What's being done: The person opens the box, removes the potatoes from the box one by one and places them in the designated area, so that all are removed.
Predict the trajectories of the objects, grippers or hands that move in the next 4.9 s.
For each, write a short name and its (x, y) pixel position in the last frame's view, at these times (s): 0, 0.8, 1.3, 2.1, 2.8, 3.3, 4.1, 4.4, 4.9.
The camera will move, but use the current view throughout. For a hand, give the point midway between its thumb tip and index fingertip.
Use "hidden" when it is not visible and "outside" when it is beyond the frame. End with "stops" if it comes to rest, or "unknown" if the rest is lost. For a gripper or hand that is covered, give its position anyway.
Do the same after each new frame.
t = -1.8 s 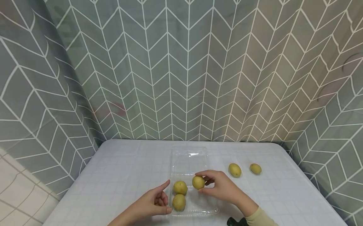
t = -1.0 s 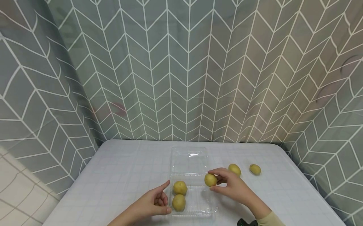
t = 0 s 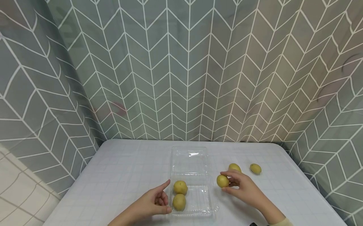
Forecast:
yellow potato: (222, 181) (228, 185) (230, 189) (230, 191) stops
right hand: (221, 183) (228, 188) (229, 191) (230, 194) stops

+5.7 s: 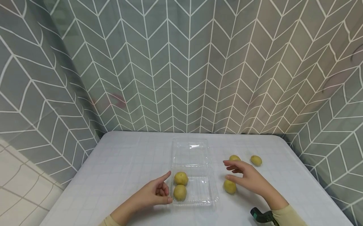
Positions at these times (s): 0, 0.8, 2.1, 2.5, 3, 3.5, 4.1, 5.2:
right hand: (225, 171) (206, 170) (185, 180) (183, 182) (181, 183) (181, 183) (178, 185) (182, 177)

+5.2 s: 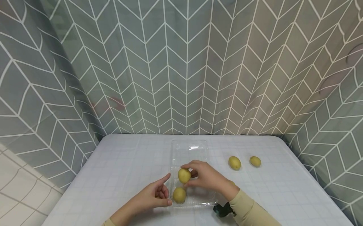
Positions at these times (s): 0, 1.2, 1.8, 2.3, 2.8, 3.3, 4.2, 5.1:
yellow potato: (184, 175) (208, 168) (221, 168) (231, 169) (242, 174) (250, 178) (253, 183) (253, 182)
right hand: (182, 179) (206, 171) (219, 171) (230, 172) (242, 177) (249, 180) (253, 185) (252, 184)

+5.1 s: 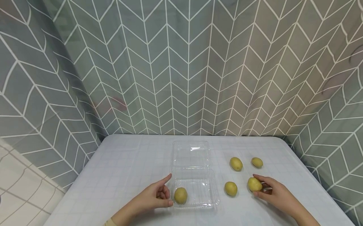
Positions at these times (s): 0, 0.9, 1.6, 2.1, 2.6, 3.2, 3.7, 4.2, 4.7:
right hand: (253, 185) (254, 184) (255, 183) (251, 172) (235, 169) (218, 169) (203, 174) (190, 179) (181, 189)

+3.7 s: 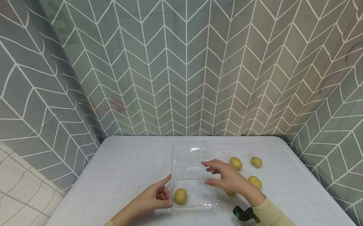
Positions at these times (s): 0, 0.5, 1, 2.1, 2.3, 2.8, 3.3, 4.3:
yellow potato: (180, 196) (180, 196) (180, 196) (180, 197) (180, 196) (182, 189) (186, 180) (210, 171)
right hand: (203, 174) (189, 179) (180, 190) (176, 199) (175, 200) (178, 193) (183, 183) (207, 173)

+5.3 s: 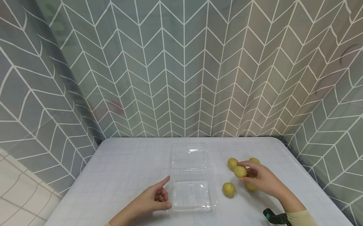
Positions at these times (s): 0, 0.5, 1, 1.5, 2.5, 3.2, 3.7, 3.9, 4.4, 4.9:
yellow potato: (240, 171) (258, 171) (267, 175) (274, 179) stops
left hand: (169, 192) (169, 192) (169, 192) (169, 192) (169, 192) (169, 192) (168, 191) (168, 190) (168, 186) (168, 183)
right hand: (239, 173) (257, 172) (266, 177) (272, 182) stops

